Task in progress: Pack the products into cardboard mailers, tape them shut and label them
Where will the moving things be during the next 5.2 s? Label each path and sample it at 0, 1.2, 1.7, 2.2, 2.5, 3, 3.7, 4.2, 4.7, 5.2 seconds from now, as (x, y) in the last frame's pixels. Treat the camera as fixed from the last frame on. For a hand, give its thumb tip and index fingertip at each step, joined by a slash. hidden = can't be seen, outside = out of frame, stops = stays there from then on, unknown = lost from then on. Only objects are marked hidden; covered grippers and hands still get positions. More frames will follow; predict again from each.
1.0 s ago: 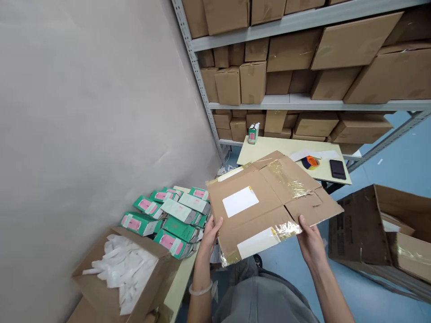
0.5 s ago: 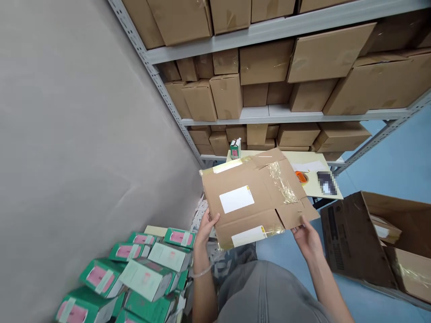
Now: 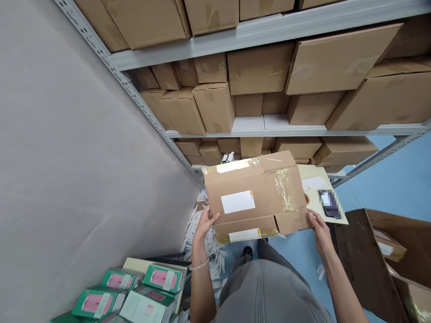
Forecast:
brown cardboard mailer box: (256, 197) (260, 184) (259, 180) (263, 176) (263, 177) (264, 176) (264, 180) stops
left hand: (220, 214)/(218, 203) (239, 193)/(234, 186) (225, 168)/(231, 170) (245, 177)/(242, 168) (243, 182)/(245, 177) (247, 189)/(249, 182) (241, 182)/(236, 174) (243, 173)/(250, 155) (245, 179)/(251, 175) (251, 185)/(249, 175)
right hand: (310, 215)/(307, 211) (285, 177)/(280, 177) (280, 193)/(281, 187) unknown

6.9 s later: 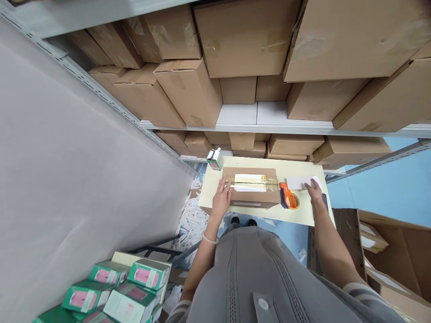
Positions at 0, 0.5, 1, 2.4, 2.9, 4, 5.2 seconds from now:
brown cardboard mailer box: (251, 187) (252, 187) (250, 188) (250, 190) (250, 190) (245, 194) (245, 194)
orange and blue tape dispenser: (289, 196) (287, 193) (289, 197) (288, 191) (282, 177) (255, 187) (267, 185)
white label sheet: hidden (296, 185) (305, 181) (305, 186) stops
left hand: (231, 190)/(232, 179) (231, 191)/(232, 179) (231, 192)/(232, 181) (229, 193)/(231, 182) (232, 192)/(240, 183) (240, 187)/(239, 182) (228, 178)/(227, 181)

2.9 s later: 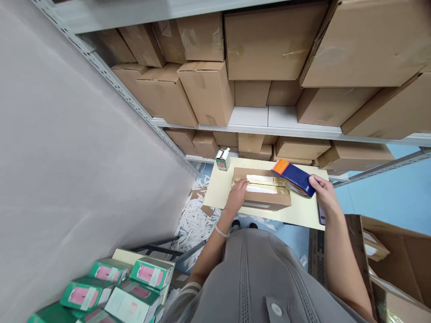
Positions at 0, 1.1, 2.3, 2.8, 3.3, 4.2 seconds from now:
orange and blue tape dispenser: (294, 177) (266, 186) (279, 184) (288, 182) (289, 186) (274, 179)
left hand: (243, 190)/(251, 181) (251, 185)/(250, 181) (240, 176)/(238, 179) (237, 174)/(232, 178) (239, 170)/(237, 172) (222, 177)/(224, 180)
right hand: (308, 179)/(305, 183) (274, 181)/(278, 189) (287, 179)/(291, 186) (292, 175)/(295, 181) (294, 183)/(301, 189) (272, 170)/(276, 175)

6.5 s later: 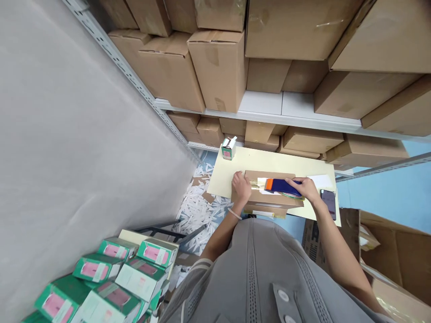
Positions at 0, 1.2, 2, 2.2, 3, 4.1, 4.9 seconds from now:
brown cardboard mailer box: (269, 192) (275, 191) (258, 189) stops
orange and blue tape dispenser: (284, 187) (325, 195) (297, 192) (293, 192) (296, 192) (292, 195) (294, 198)
left hand: (245, 177)/(243, 174) (264, 188)/(263, 176) (251, 185)/(248, 173) (271, 196)/(272, 182) (270, 194)/(271, 181) (270, 194)/(271, 181) (238, 177)/(230, 173)
right hand: (286, 180)/(288, 186) (324, 186)/(337, 194) (288, 185)/(299, 189) (285, 185)/(297, 189) (289, 187)/(299, 189) (288, 199)/(292, 199) (272, 182)/(278, 184)

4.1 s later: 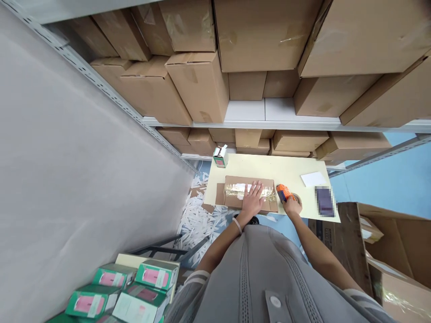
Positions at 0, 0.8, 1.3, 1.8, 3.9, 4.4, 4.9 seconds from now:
brown cardboard mailer box: (250, 194) (250, 194) (249, 194) (256, 193) (255, 181) (254, 180) (255, 184)
left hand: (265, 199)/(264, 186) (231, 185)/(224, 181) (231, 185)/(224, 183) (226, 177)/(229, 179) (227, 174)/(224, 168) (233, 188)/(231, 177) (235, 198)/(231, 176)
right hand: (284, 201)/(288, 200) (266, 186)/(272, 187) (267, 185)/(272, 187) (286, 179)/(282, 183) unknown

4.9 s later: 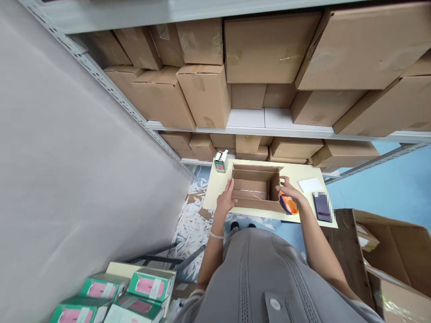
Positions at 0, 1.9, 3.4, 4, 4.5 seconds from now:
brown cardboard mailer box: (256, 187) (256, 186) outside outside outside
left hand: (236, 201)/(233, 179) (240, 199)/(232, 181) outside unknown

